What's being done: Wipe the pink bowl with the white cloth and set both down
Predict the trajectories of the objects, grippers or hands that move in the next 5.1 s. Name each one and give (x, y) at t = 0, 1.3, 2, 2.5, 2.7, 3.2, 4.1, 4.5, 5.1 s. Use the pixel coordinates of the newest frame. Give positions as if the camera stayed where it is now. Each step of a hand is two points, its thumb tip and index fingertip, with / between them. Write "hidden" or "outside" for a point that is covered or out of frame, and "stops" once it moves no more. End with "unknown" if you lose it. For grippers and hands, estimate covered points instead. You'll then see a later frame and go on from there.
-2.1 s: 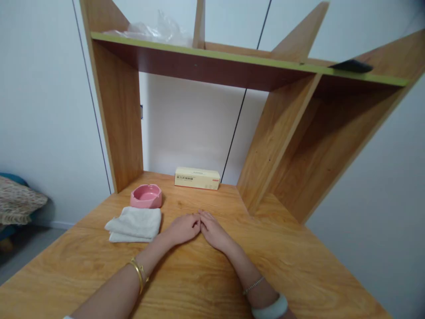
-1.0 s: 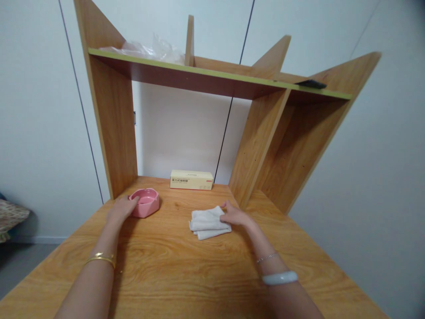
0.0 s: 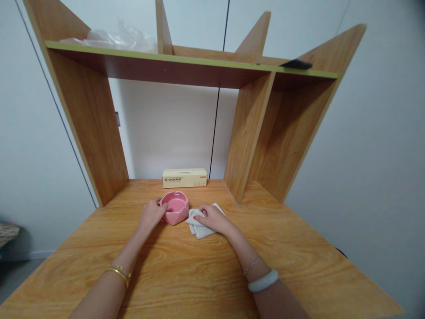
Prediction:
pink bowl: (175, 207) (198, 194) (192, 204) (200, 195) (193, 198) (192, 208) (191, 206) (193, 207) (191, 201)
left hand: (165, 204)/(166, 203) (199, 212)/(185, 192) (192, 214)/(186, 199) (198, 217)/(187, 195) (195, 213)/(186, 198) (190, 214)/(184, 199) (192, 215)/(184, 201) (191, 212)/(185, 196) (192, 213)/(182, 200)
right hand: (194, 219)/(198, 217) (205, 202)/(205, 197) (201, 204)/(213, 190) (205, 200)/(206, 195) (199, 204)/(206, 193) (201, 205)/(211, 188) (204, 204)/(214, 187) (204, 205)/(209, 192) (202, 205)/(211, 189)

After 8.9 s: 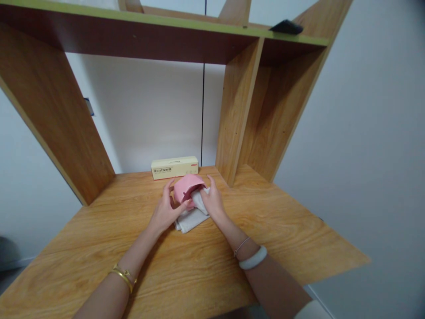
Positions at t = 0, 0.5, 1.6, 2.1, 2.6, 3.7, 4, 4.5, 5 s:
pink bowl: (189, 188) (186, 193) (171, 191) (171, 192) (180, 192) (210, 192) stops
white cloth: (195, 213) (193, 214) (188, 216) (208, 236) (216, 238) (216, 238) (211, 241) (229, 227) (234, 227)
left hand: (188, 202)/(176, 180) (186, 203)/(178, 184) (161, 191)/(165, 197) (161, 192)/(164, 197) (172, 191)/(174, 196) (186, 201)/(188, 210) (188, 202)/(188, 211) (194, 209)/(188, 219) (208, 212)/(216, 212)
right hand: (201, 189)/(206, 176) (196, 192)/(208, 175) (186, 204)/(191, 196) (204, 229)/(207, 222) unknown

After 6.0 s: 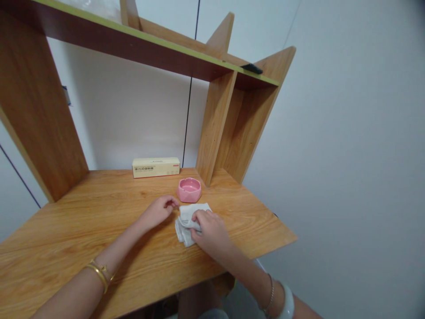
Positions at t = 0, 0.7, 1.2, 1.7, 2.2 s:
white cloth: (191, 222) (195, 214) (193, 214) (201, 212) (201, 212)
left hand: (171, 209)/(180, 209) (184, 186)/(182, 181) (182, 187)/(179, 182) (139, 188)/(144, 185) (143, 192)/(149, 191)
right hand: (194, 229)/(194, 224) (205, 222)/(199, 219) (191, 227)/(194, 217) (134, 204)/(132, 199) (138, 205)/(137, 198)

